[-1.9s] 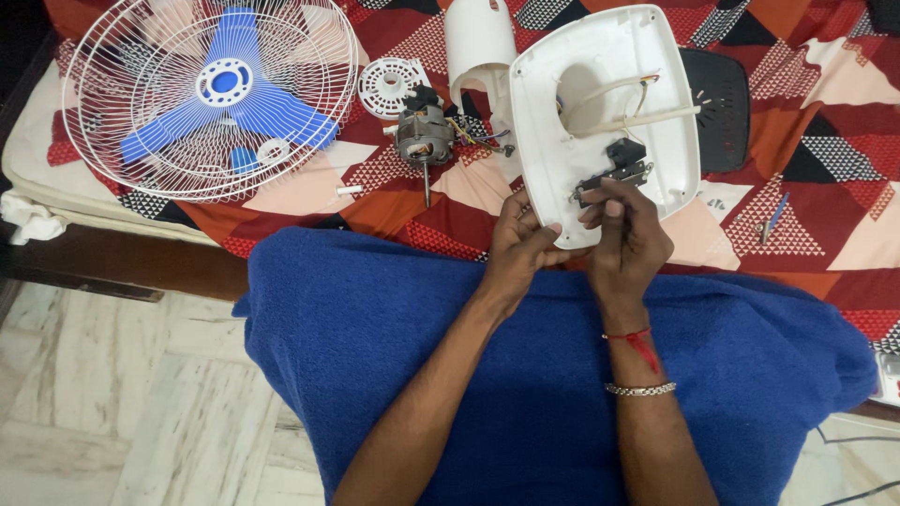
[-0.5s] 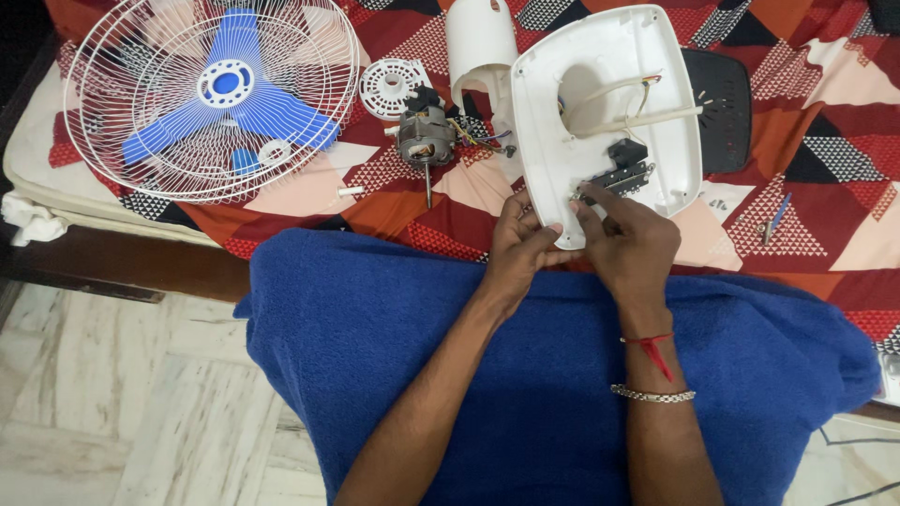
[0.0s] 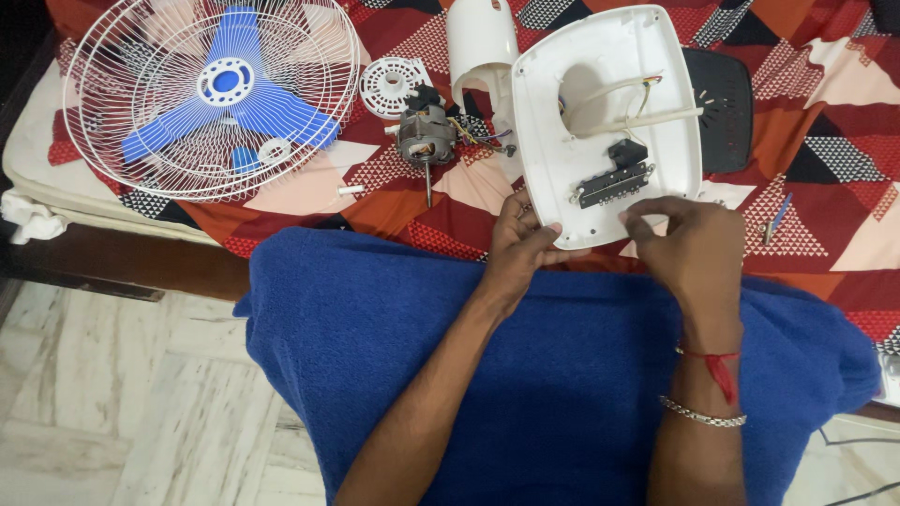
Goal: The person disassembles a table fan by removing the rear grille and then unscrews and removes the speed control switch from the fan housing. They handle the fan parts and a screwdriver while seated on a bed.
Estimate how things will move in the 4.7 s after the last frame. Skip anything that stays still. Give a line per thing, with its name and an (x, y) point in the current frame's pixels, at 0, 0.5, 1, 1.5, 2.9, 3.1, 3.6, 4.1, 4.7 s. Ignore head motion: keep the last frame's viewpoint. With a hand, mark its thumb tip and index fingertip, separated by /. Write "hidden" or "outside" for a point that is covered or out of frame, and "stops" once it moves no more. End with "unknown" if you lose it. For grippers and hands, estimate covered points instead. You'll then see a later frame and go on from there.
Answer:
white plastic fan base housing: (606, 124) (623, 140) (599, 120) (586, 118) (584, 124) (585, 123) (575, 116) stops
small blue screwdriver: hidden hidden hidden hidden hidden hidden (673, 231) (653, 203) (635, 204)
left hand: (557, 225)/(547, 189) (564, 230)/(558, 194) (541, 215)/(534, 176) (528, 210)/(525, 175) (525, 212)/(521, 177) (525, 210)/(521, 177) (506, 199)/(506, 168) (500, 203)/(489, 166) (484, 190)/(478, 163)
right hand: (626, 215)/(637, 210) (584, 242)/(607, 240) (623, 211)/(624, 216) (728, 201)/(732, 191) (708, 232)/(721, 215) (732, 200)/(750, 190) (683, 200)/(699, 183) (633, 219)/(637, 163) (627, 194)/(625, 201)

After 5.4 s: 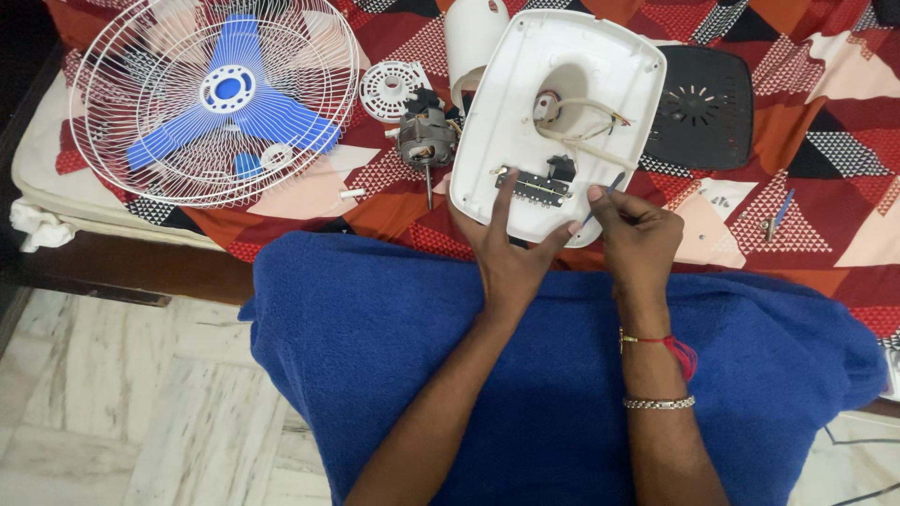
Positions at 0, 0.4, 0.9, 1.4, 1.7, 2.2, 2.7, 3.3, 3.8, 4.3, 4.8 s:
white plastic fan base housing: (558, 126) (556, 129) (538, 126) (543, 126) (548, 128) (550, 130) (559, 134) (559, 136) (563, 137) (582, 142) (582, 141)
small blue screwdriver: (603, 201) (623, 188) (575, 200) (572, 208) (575, 208) (576, 210) (577, 214) (579, 214) (581, 214) (582, 224) (580, 224)
left hand: (576, 226)/(511, 168) (556, 220)/(513, 175) (548, 210)/(500, 174) (549, 209)/(503, 172) (551, 211)/(508, 174) (552, 211)/(511, 174) (555, 216)/(518, 175) (553, 217)/(515, 174) (554, 220)/(519, 175) (557, 225)/(539, 179) (557, 225)/(540, 178)
right hand: (594, 191)/(597, 190) (616, 185)/(623, 181) (575, 202)/(583, 197) (570, 208)/(576, 208) (574, 206)/(583, 202) (573, 206)/(579, 205) (575, 208)/(584, 205) (590, 216)/(578, 205) (583, 212)/(585, 212) (591, 230)/(579, 246) (591, 228)/(578, 246)

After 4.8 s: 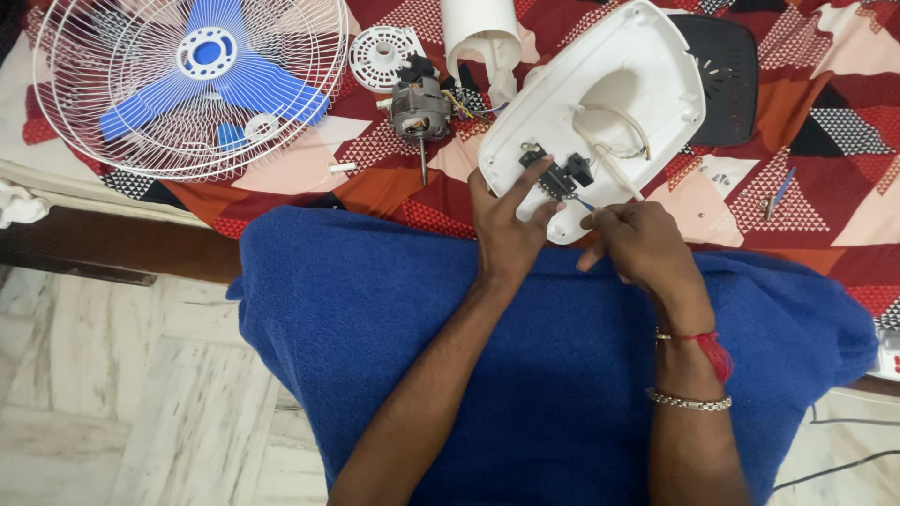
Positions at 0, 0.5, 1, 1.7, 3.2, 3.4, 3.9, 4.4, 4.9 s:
white plastic fan base housing: (593, 119) (592, 121) (585, 117) (572, 113) (563, 114) (566, 114) (573, 115) (583, 117) (584, 115)
left hand: (564, 207)/(548, 158) (561, 208)/(549, 160) (559, 205)/(540, 157) (558, 199)/(527, 152) (555, 197)/(518, 154) (555, 202)/(521, 157) (555, 202)/(528, 157) (559, 205)/(539, 158) (558, 204)/(538, 159)
right hand: (600, 211)/(585, 229) (579, 213)/(580, 233) (585, 212)/(571, 226) (614, 193)/(588, 208) (578, 201)/(563, 222) (582, 202)/(564, 219) (578, 206)/(566, 218) (569, 211)/(581, 222) (590, 195)/(573, 212)

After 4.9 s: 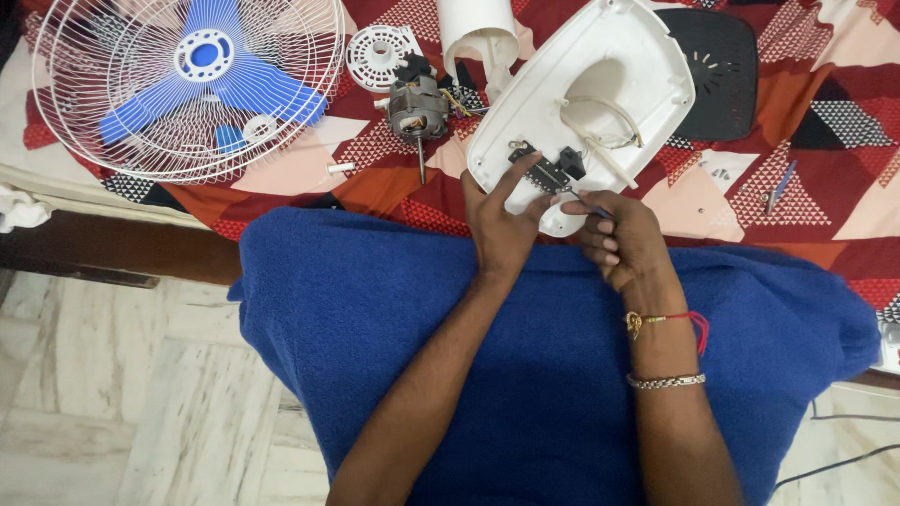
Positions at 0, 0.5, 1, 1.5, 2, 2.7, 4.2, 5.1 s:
small blue screwdriver: (593, 209) (579, 204) (591, 208) (578, 199) (595, 211) (584, 206) (578, 201) (582, 211)

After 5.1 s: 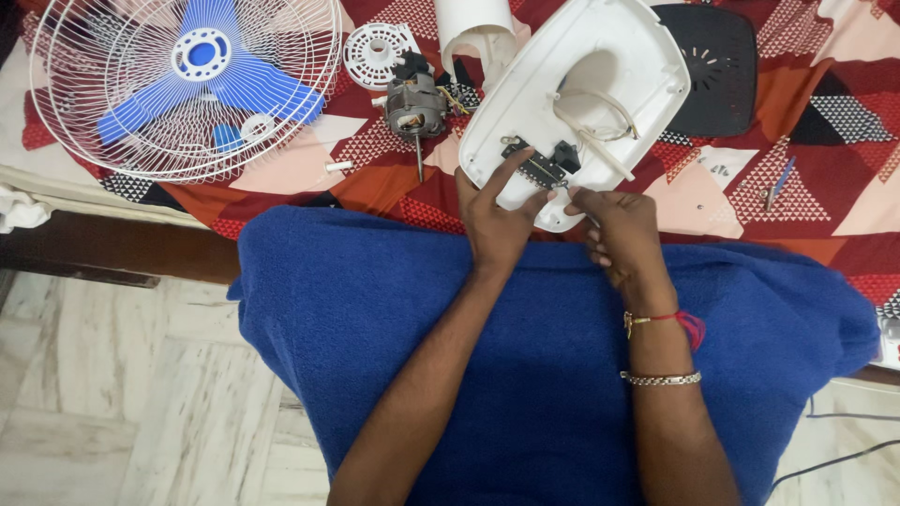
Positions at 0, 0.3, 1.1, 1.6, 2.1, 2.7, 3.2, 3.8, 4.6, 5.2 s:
small blue screwdriver: (582, 208) (582, 205) (576, 195) (588, 206) (578, 195) (578, 202) (576, 197) (578, 189) (581, 225) (584, 220)
right hand: (578, 192)/(574, 215) (581, 189)/(570, 204) (576, 183)/(567, 217) (586, 192)/(583, 205) (582, 193)/(569, 209) (582, 190)/(565, 196) (569, 191)/(574, 210) (589, 192)/(572, 203) (574, 197)/(562, 211) (574, 198)/(563, 213)

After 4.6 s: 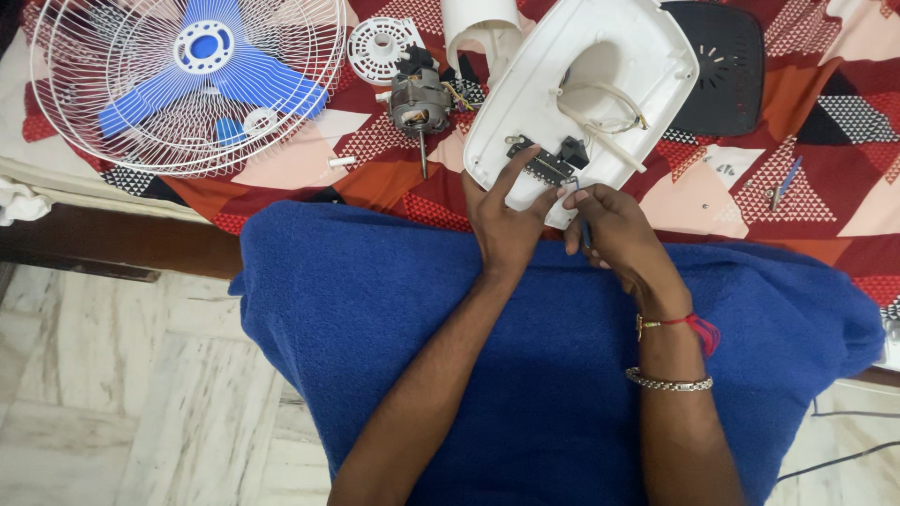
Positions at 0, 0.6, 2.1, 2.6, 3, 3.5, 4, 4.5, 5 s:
white plastic fan base housing: (581, 105) (580, 106) (587, 111) (586, 112) (590, 113) (588, 114) (582, 109) (586, 112) (561, 103)
small blue screwdriver: (584, 222) (587, 217) (586, 201) (584, 200) (581, 198) (581, 197) (580, 202) (587, 186) (576, 181)
left hand: (559, 193)/(532, 149) (560, 197)/(535, 152) (560, 200)/(540, 153) (561, 201)/(538, 153) (564, 202)/(542, 163) (560, 198)/(536, 181) (556, 195)/(529, 179) (557, 194)/(532, 178) (553, 185)/(517, 177)
right hand: (577, 194)/(564, 208) (577, 195)/(566, 210) (592, 199)/(585, 215) (586, 199)/(588, 201) (594, 201)/(575, 212) (583, 202)/(574, 205) (577, 200)/(578, 202) (590, 190)/(576, 198) (564, 184)/(579, 172)

